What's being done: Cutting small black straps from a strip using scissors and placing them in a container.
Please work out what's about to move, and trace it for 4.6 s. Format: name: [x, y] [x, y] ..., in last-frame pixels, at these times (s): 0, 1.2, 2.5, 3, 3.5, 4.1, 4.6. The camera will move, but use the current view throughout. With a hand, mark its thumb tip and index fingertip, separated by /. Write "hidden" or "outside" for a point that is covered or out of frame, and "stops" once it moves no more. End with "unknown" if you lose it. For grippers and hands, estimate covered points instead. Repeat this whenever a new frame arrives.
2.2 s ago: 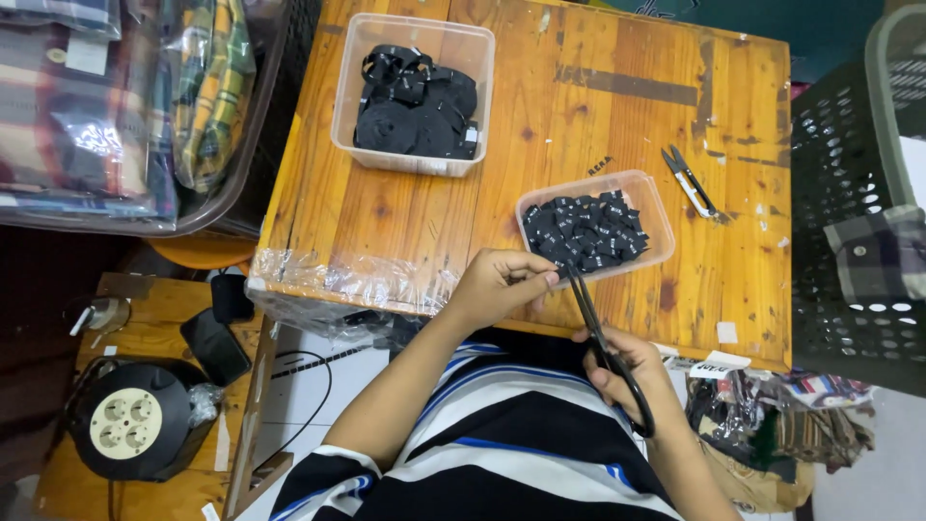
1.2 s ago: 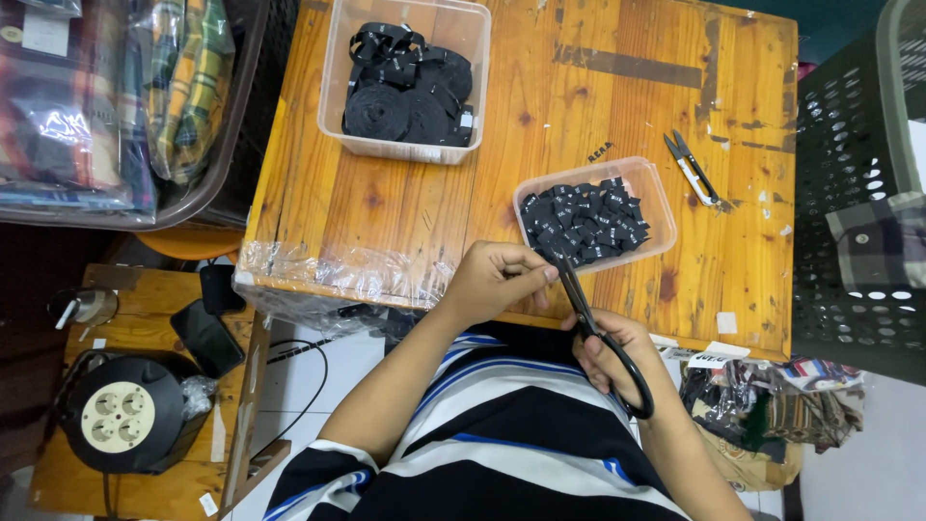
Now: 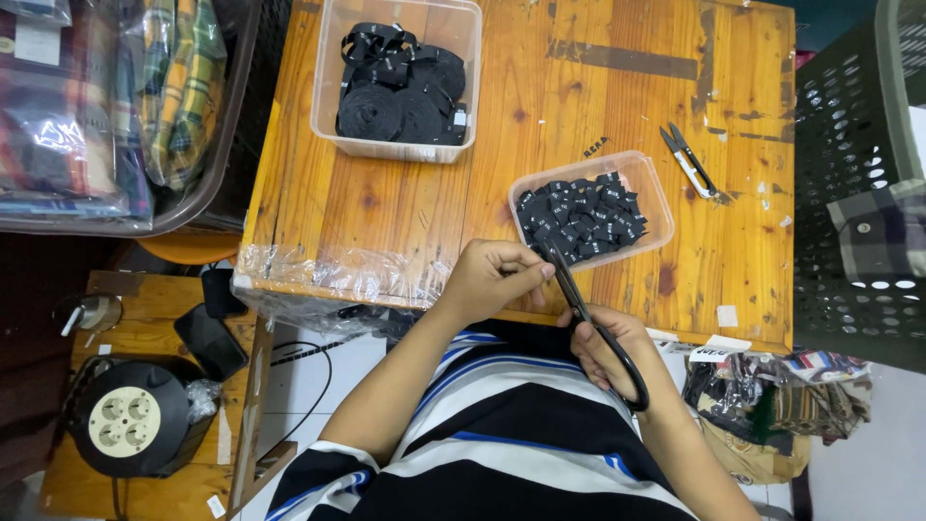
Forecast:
large black scissors: [586, 318] [580, 317] [585, 316] [615, 276] [616, 270] [655, 272] [606, 327]
left hand: [552, 271]/[558, 279] [554, 273]/[561, 282] [553, 269]/[558, 276] [554, 266]/[560, 270] [563, 278]/[568, 276] [550, 272]/[556, 263] [549, 255]/[554, 249]
right hand: [577, 322]/[560, 326] [569, 322]/[558, 326] [574, 326]/[563, 324] [567, 277]/[596, 238] [568, 270]/[602, 239] [632, 300]/[626, 252] [608, 341]/[575, 321]

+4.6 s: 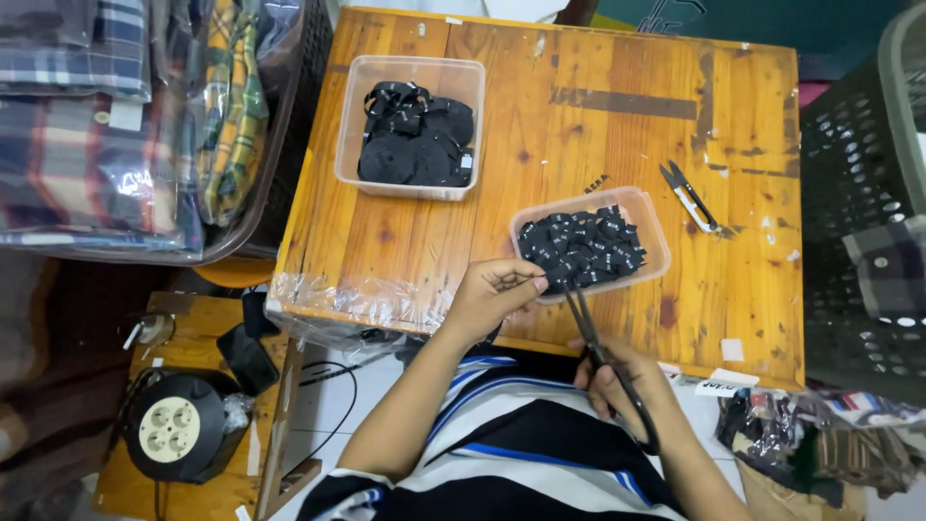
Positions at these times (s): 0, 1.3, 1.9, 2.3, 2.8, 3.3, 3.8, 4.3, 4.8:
large black scissors: [598, 355] [581, 361] [580, 344] [581, 345] [580, 345] [578, 344] [576, 343] [598, 342] [611, 299]
black label strip: [551, 281] [547, 285] [548, 288] [550, 289] [550, 291] [548, 293] [547, 292] [546, 289] [559, 303]
left hand: [544, 285]/[549, 279] [539, 291]/[545, 292] [547, 294]/[554, 301] [548, 294]/[554, 299] [550, 295]/[554, 300] [550, 297]/[554, 301] [549, 298]/[554, 302] [546, 289]/[554, 293] [559, 310]/[565, 312]
right hand: [597, 368]/[570, 348] [588, 381]/[555, 350] [594, 353]/[550, 340] [591, 351]/[549, 354] [589, 350]/[548, 350] [582, 344]/[549, 359] [578, 347]/[548, 353] [610, 366]/[572, 331] [562, 308]/[591, 276]

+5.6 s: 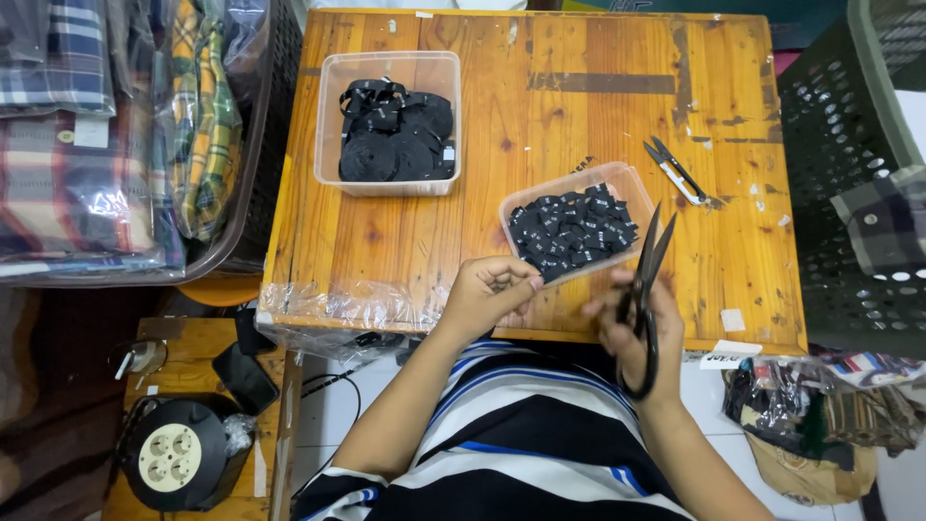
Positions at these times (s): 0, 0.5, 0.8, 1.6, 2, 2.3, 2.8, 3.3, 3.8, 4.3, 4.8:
large black scissors: [641, 300] [582, 341] [583, 328] [577, 324] stops
right hand: [608, 327]/[616, 273] [586, 360]/[557, 342] [595, 333]/[554, 324] [581, 325]/[545, 323] [581, 324]/[548, 324] [580, 325]/[547, 325] stops

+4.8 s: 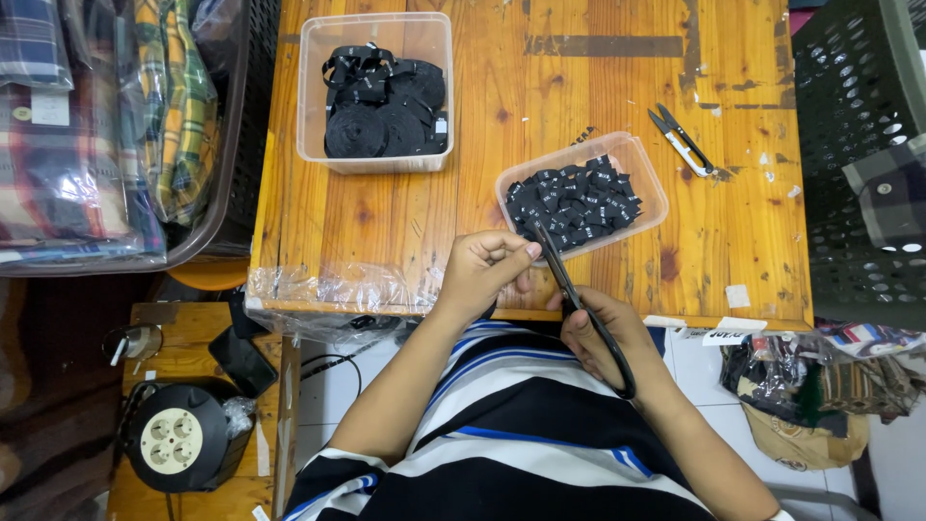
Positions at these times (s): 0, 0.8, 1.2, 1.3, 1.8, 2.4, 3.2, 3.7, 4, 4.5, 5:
large black scissors: [576, 304] [576, 306] [592, 304] [595, 305] [608, 286] [625, 264] [596, 338] [594, 339] [588, 323] [585, 310] [582, 309]
black label strip: [541, 246] [539, 245] [537, 239] [539, 242] [552, 274] [568, 270] [537, 248] stops
left hand: [542, 246]/[544, 254] [539, 245]/[542, 253] [533, 240]/[540, 245] [536, 242]/[540, 249] [548, 279]/[551, 286] [550, 284]/[557, 280] [528, 252]/[533, 250] [527, 252]/[534, 254] [536, 258]/[546, 260] stops
right hand: [575, 306]/[550, 311] [569, 310]/[548, 314] [607, 326]/[566, 301] [607, 328]/[571, 298] [573, 294]/[566, 272] [586, 265]/[581, 262] [585, 382]/[595, 299] [595, 365]/[582, 315] [597, 356]/[580, 315] [596, 343]/[575, 305] [590, 343]/[572, 305]

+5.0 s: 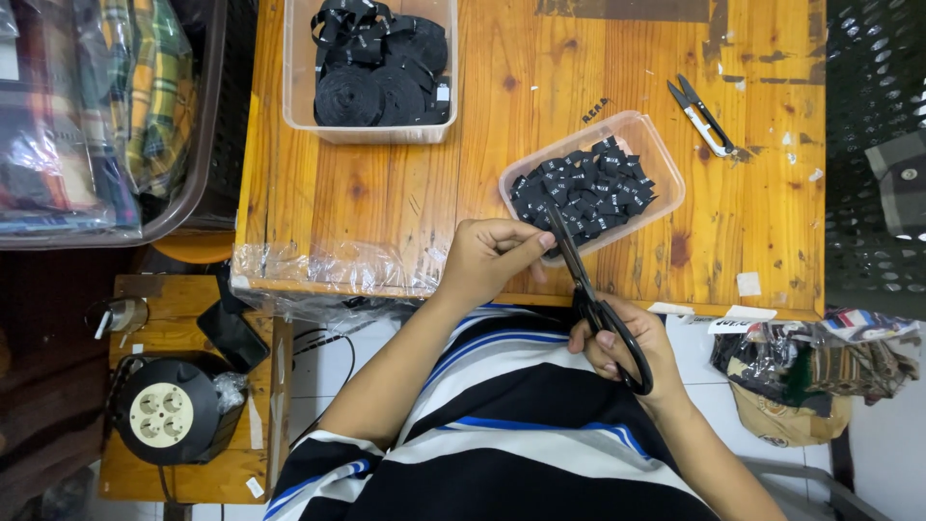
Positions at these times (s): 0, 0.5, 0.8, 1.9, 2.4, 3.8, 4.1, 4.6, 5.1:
large black scissors: [589, 297] [588, 296] [589, 295] [588, 297] [643, 301] [607, 316] [592, 304] stops
black label strip: [553, 236] [554, 236] [555, 235] [553, 234] [558, 257] [549, 237] [553, 241] stops
left hand: [552, 241]/[558, 243] [553, 240]/[561, 245] [553, 240]/[562, 245] [552, 238]/[562, 242] [559, 262]/[561, 269] [538, 240]/[547, 237] [550, 247]/[555, 251] stops
right hand: [596, 333]/[578, 292] [596, 333]/[578, 292] [599, 330]/[577, 292] [592, 330]/[578, 295] [620, 361]/[631, 271] [654, 370]/[587, 309] [621, 347]/[572, 301] [606, 344]/[571, 304] [610, 344]/[572, 304]

